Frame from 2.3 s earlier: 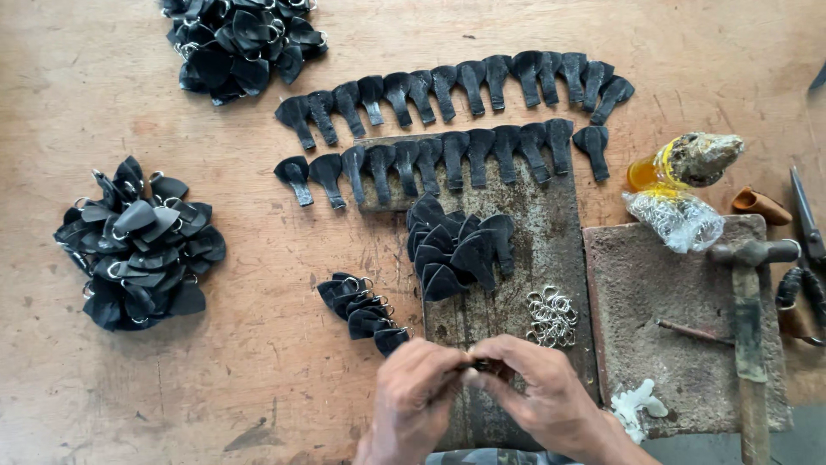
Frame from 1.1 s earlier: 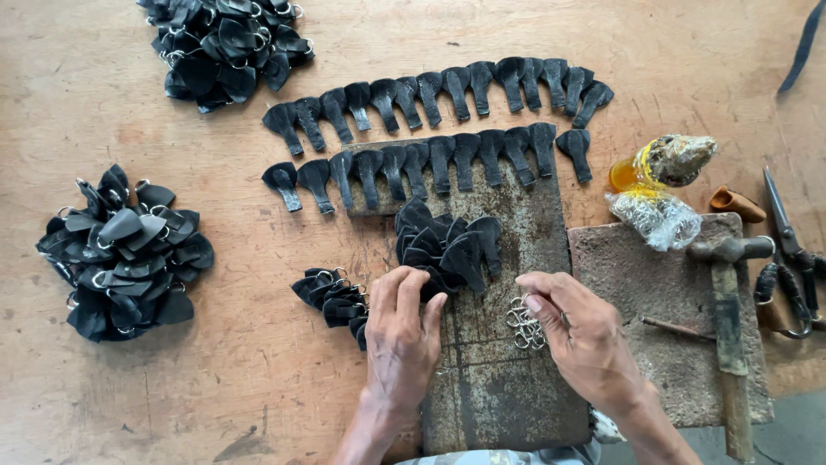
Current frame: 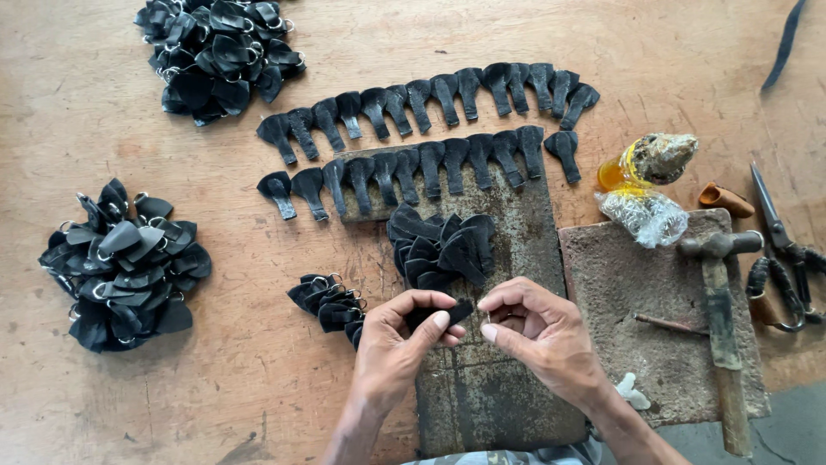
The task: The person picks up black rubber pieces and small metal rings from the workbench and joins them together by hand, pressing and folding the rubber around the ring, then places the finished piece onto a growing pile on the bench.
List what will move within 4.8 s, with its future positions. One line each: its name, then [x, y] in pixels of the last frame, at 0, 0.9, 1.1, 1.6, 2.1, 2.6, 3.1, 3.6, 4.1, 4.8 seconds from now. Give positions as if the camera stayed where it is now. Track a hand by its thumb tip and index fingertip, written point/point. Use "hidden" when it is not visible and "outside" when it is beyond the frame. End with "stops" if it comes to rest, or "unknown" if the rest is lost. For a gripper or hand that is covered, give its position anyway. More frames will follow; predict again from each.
black flared rubber piece: [436, 316] [440, 325] [439, 328] [460, 343] [460, 341] [460, 325] [463, 327] [461, 333] [460, 336] [476, 328]
small metal ring: [488, 316] [475, 323] [469, 329] [474, 322] [478, 316] [482, 310] [476, 322] [480, 330] [482, 333] [493, 321]
left hand: [444, 315]/[451, 304] [466, 320]/[466, 319] [463, 315]/[463, 321] [443, 299]/[448, 325] [460, 318]/[455, 316] [462, 325]/[453, 319] [470, 331]/[470, 321] [474, 336]/[476, 326] [471, 340]/[477, 330] [480, 334]/[485, 314]
right hand: [489, 334]/[485, 311] [479, 337]/[473, 328] [476, 340]/[471, 332] [496, 347]/[492, 342] [495, 335]/[481, 319] [502, 323]/[491, 301] [494, 336]/[489, 313] [489, 341]/[483, 317] [488, 347]/[483, 327] [502, 338]/[497, 311]

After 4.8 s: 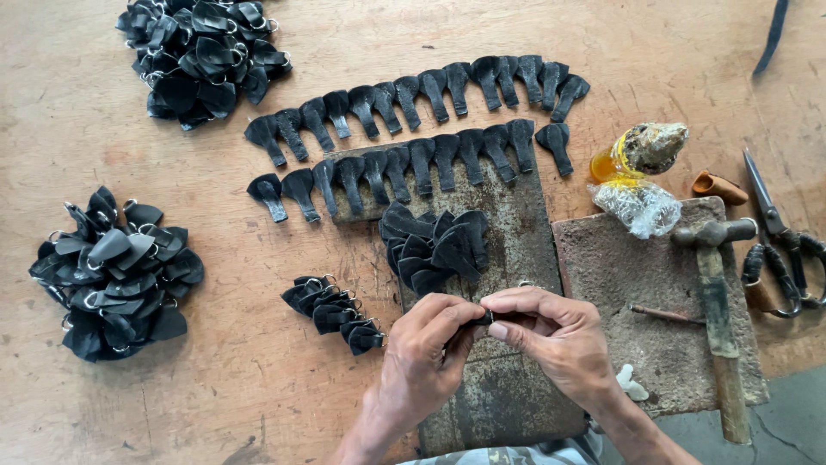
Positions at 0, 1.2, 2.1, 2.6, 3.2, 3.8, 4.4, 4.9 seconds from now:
black flared rubber piece: [472, 324] [469, 333] [462, 325] [461, 318] [459, 314] [485, 329] [471, 302] [475, 300]
left hand: [476, 330]/[481, 310] [496, 340]/[490, 312] [482, 337]/[481, 307] [487, 340]/[477, 299] [478, 316]/[463, 304] [476, 330]/[464, 314] [480, 323]/[474, 302] [475, 320]/[476, 310]
right hand: [500, 333]/[494, 306] [502, 324]/[497, 285] [495, 322]/[486, 310] [497, 313]/[490, 301] [493, 316]/[485, 301] [504, 331]/[482, 306] [494, 310]/[495, 313] [493, 317]/[484, 292]

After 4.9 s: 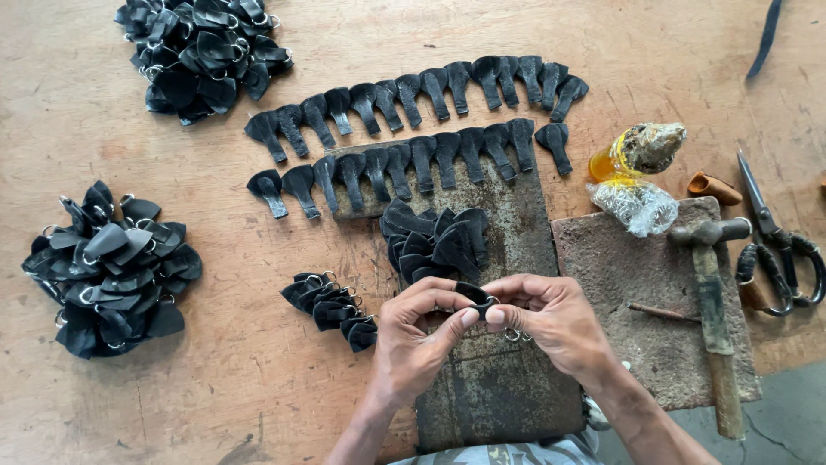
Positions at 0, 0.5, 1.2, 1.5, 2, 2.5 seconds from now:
left hand: [474, 318]/[476, 309] [459, 301]/[459, 279] [460, 300]/[463, 278] [458, 298]/[463, 278] [439, 283]/[464, 286] [444, 285]/[469, 294]

